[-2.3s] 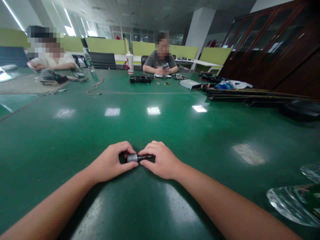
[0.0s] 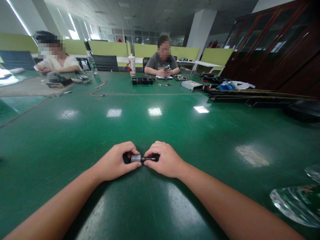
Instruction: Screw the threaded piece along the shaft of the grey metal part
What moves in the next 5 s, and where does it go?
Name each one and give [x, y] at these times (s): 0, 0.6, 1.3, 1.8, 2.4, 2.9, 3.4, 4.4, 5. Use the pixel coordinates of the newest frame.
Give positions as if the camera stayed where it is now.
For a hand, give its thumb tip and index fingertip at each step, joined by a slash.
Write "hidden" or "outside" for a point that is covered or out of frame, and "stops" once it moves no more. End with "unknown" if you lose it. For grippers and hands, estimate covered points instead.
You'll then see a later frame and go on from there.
grey metal cylinder part with shaft: [135, 158] [134, 158] [131, 152] [131, 152] [137, 158] stops
black threaded piece: [154, 158] [155, 156] [158, 148] [157, 149] [154, 156] [153, 156] stops
left hand: [139, 162]/[137, 158] [139, 161]/[135, 157] [136, 155]/[132, 151] [136, 155]/[133, 151] [141, 164]/[138, 157] stops
right hand: [145, 163]/[144, 160] [148, 160]/[147, 158] [155, 150]/[152, 148] [153, 152]/[149, 148] [147, 160]/[141, 154] [146, 162]/[143, 156] [145, 162]/[143, 158] stops

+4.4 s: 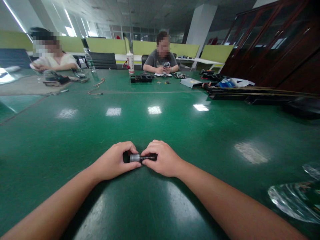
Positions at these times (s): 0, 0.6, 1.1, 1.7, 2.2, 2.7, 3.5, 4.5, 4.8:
grey metal cylinder part with shaft: [134, 158] [134, 157] [134, 157] [132, 156] [130, 154] [127, 150] [128, 151] [133, 154] [134, 156]
black threaded piece: [151, 157] [152, 157] [153, 157] [153, 156] [155, 154] [157, 149] [155, 150] [153, 154] [153, 155]
left hand: [139, 164]/[135, 158] [140, 164]/[135, 157] [139, 163]/[135, 157] [137, 161]/[133, 155] [135, 159]/[131, 154] [133, 155]/[128, 150] [134, 156]/[129, 151] [139, 159]/[136, 156] [139, 164]/[136, 156]
right hand: [143, 162]/[140, 158] [144, 161]/[141, 159] [145, 161]/[142, 159] [145, 161]/[143, 158] [147, 158]/[147, 156] [151, 152]/[151, 150] [148, 154]/[147, 151] [146, 158]/[143, 154] [146, 159]/[143, 155]

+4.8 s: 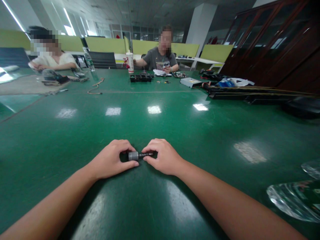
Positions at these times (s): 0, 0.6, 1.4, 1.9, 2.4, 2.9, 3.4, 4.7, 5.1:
grey metal cylinder part with shaft: [133, 156] [135, 156] [135, 157] [134, 156] [133, 156] [132, 156] [131, 155] [128, 151] [133, 155]
left hand: [138, 163]/[135, 156] [139, 162]/[139, 154] [139, 162]/[137, 156] [139, 162]/[137, 157] [138, 160]/[136, 157] [137, 160]/[135, 156] [136, 158]/[134, 155] [134, 155]/[131, 151] [138, 158]/[137, 155]

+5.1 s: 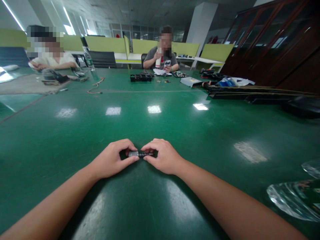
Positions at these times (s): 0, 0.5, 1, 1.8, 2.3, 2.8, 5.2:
grey metal cylinder part with shaft: [133, 154] [133, 155] [133, 156] [132, 157] [126, 151] [129, 156] [129, 155]
black threaded piece: [153, 153] [152, 155] [152, 155] [153, 155] [157, 147] [153, 151] outside
left hand: [138, 158]/[137, 154] [138, 161]/[137, 154] [137, 162]/[135, 156] [136, 162]/[135, 156] [131, 155]/[128, 151] [136, 162]/[133, 155] [136, 163]/[134, 154]
right hand: [145, 158]/[142, 153] [145, 159]/[141, 155] [142, 161]/[140, 157] [145, 159]/[143, 157] [153, 150]/[150, 149] [145, 156]/[142, 152] outside

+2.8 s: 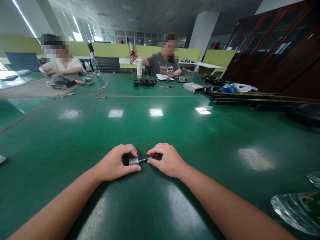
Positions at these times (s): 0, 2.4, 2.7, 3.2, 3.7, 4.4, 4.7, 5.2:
black threaded piece: [157, 157] outside [149, 160] [151, 159] [152, 160] [154, 159] [154, 159] [157, 155]
left hand: [140, 167]/[137, 160] [140, 168]/[138, 159] [136, 165]/[138, 160] [137, 164]/[137, 159] [137, 165]/[135, 161] [136, 165]/[135, 161] [136, 164]/[135, 158] [135, 161]/[133, 157]
right hand: [148, 161]/[146, 157] outside [142, 167]/[140, 153] [143, 163]/[140, 160] [145, 164]/[143, 161] [147, 163]/[144, 161] [147, 162]/[144, 160] [152, 157]/[150, 155]

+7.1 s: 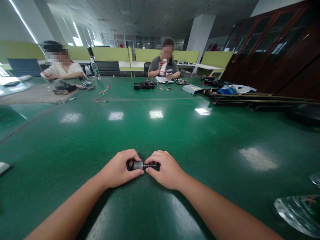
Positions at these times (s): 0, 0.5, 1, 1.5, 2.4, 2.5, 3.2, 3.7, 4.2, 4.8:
left hand: [142, 171]/[139, 166] [141, 170]/[138, 166] [140, 167]/[136, 163] [138, 164]/[135, 160] [141, 168]/[139, 162] [141, 170]/[140, 163] [142, 170]/[140, 164] stops
right hand: [147, 170]/[145, 166] [147, 170]/[146, 167] [149, 165]/[146, 162] [152, 160]/[149, 158] [149, 164]/[145, 157] [148, 164]/[145, 159] [150, 167]/[145, 164] [147, 169]/[144, 165] [148, 170]/[145, 166] [148, 170]/[146, 167]

